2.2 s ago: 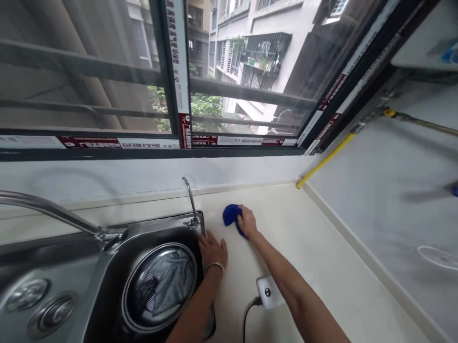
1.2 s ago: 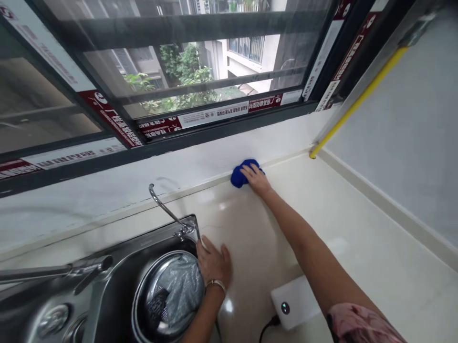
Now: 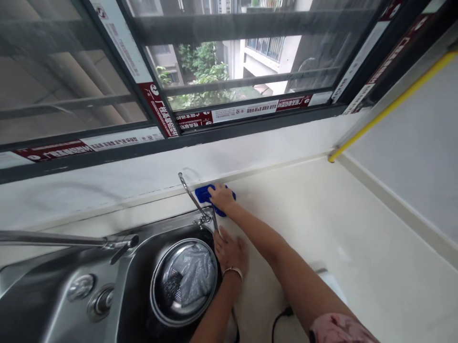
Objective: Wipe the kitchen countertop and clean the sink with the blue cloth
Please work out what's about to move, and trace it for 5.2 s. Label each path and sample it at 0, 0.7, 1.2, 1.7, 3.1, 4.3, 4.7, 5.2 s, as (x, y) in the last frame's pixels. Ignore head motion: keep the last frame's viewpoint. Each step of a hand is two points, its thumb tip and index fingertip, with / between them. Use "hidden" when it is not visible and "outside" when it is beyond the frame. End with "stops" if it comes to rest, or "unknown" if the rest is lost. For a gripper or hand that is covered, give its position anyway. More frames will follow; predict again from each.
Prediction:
blue cloth: (213, 197) (243, 193) (199, 195) (271, 188) (266, 208) (309, 208) (291, 195) (251, 201)
right hand: (212, 196)/(212, 191) (230, 192)/(233, 188) (186, 200)/(190, 197) (260, 181)/(264, 179) (271, 182)/(266, 188) (319, 165)/(329, 176) (286, 169)/(278, 178) (221, 206)/(216, 196)

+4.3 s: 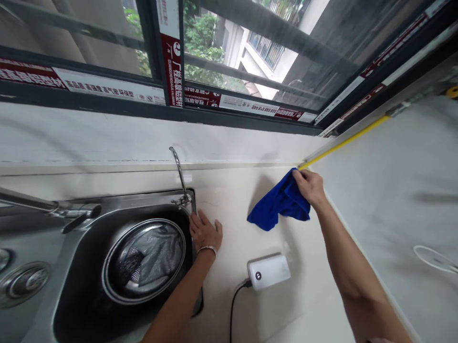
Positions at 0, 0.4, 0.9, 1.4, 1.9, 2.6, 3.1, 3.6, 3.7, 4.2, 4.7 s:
blue cloth: (281, 203) (268, 191) (230, 192) (215, 184) (257, 190) (208, 183) (218, 184) (218, 184) (217, 184) (216, 186) (169, 188)
left hand: (214, 220)/(198, 210) (214, 222)/(198, 211) (214, 223)/(200, 216) (213, 223)/(198, 213) (215, 224)/(199, 213) (215, 224)/(199, 213) (206, 220)/(197, 211) (165, 189)/(171, 183) (172, 180)/(178, 175) (179, 186)/(184, 176) (132, 185)/(119, 176)
right hand: (297, 170)/(302, 180) (271, 168)/(262, 174) (202, 191)/(198, 180) (197, 182)/(188, 177) (238, 185)/(235, 176) (188, 184)/(176, 180) (223, 204)/(220, 201) (234, 214)/(240, 203) stops

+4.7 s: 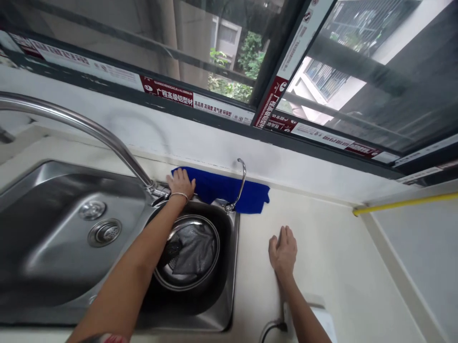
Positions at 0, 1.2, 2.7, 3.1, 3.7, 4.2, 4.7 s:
blue cloth: (220, 190) (237, 194) (245, 199) (245, 201) (240, 200) (246, 201) (242, 199)
left hand: (195, 180)/(187, 170) (222, 186)/(225, 179) (240, 189)/(249, 188) (230, 187)/(236, 184) (228, 192)/(233, 186) (245, 191)/(252, 191) (223, 178)/(224, 175)

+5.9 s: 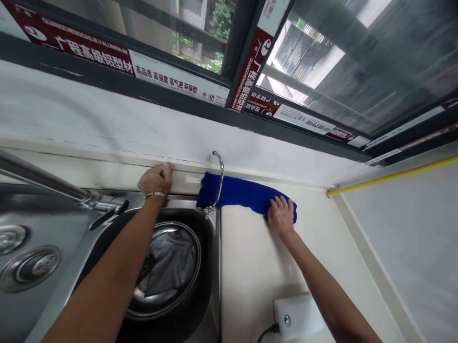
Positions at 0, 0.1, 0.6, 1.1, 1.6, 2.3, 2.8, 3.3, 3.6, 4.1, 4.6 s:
blue cloth: (247, 194) (247, 195) (258, 199) (283, 207) (247, 197) (267, 202) (254, 201) (269, 203) (265, 203) (254, 202) (268, 203)
right hand: (268, 207)/(265, 199) (247, 201)/(242, 190) (233, 190)/(225, 180) (257, 192)/(255, 183) (212, 187)/(201, 180) (245, 191)/(239, 181) (221, 189)/(215, 179) (251, 191)/(247, 181) (246, 191)/(244, 180) (223, 189)/(219, 178) (253, 196)/(250, 184)

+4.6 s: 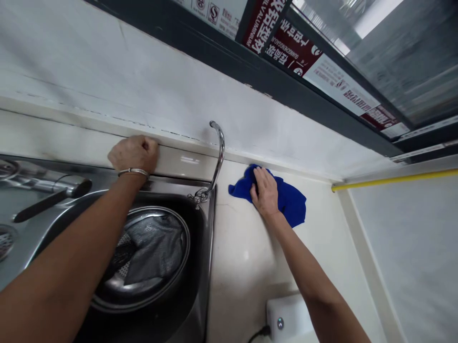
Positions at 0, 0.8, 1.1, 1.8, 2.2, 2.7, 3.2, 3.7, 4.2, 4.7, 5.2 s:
blue cloth: (270, 194) (252, 188) (233, 181) (250, 184) (278, 199) (230, 179) (258, 189) (281, 196) (258, 192) (249, 191) (265, 192)
right hand: (253, 185)/(251, 171) (215, 172)/(203, 163) (190, 168)/(174, 161) (231, 172)/(221, 167) (259, 183)/(255, 171) (184, 166)/(168, 163) unknown

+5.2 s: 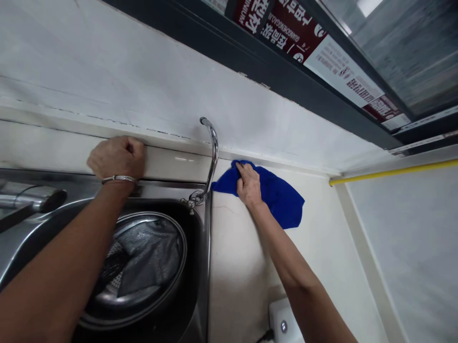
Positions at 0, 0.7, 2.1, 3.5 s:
blue cloth: (263, 191) (233, 185) (253, 189) (293, 210)
right hand: (239, 178)/(233, 163) (192, 170)/(181, 160) (224, 177)/(217, 162) (284, 194)/(281, 182)

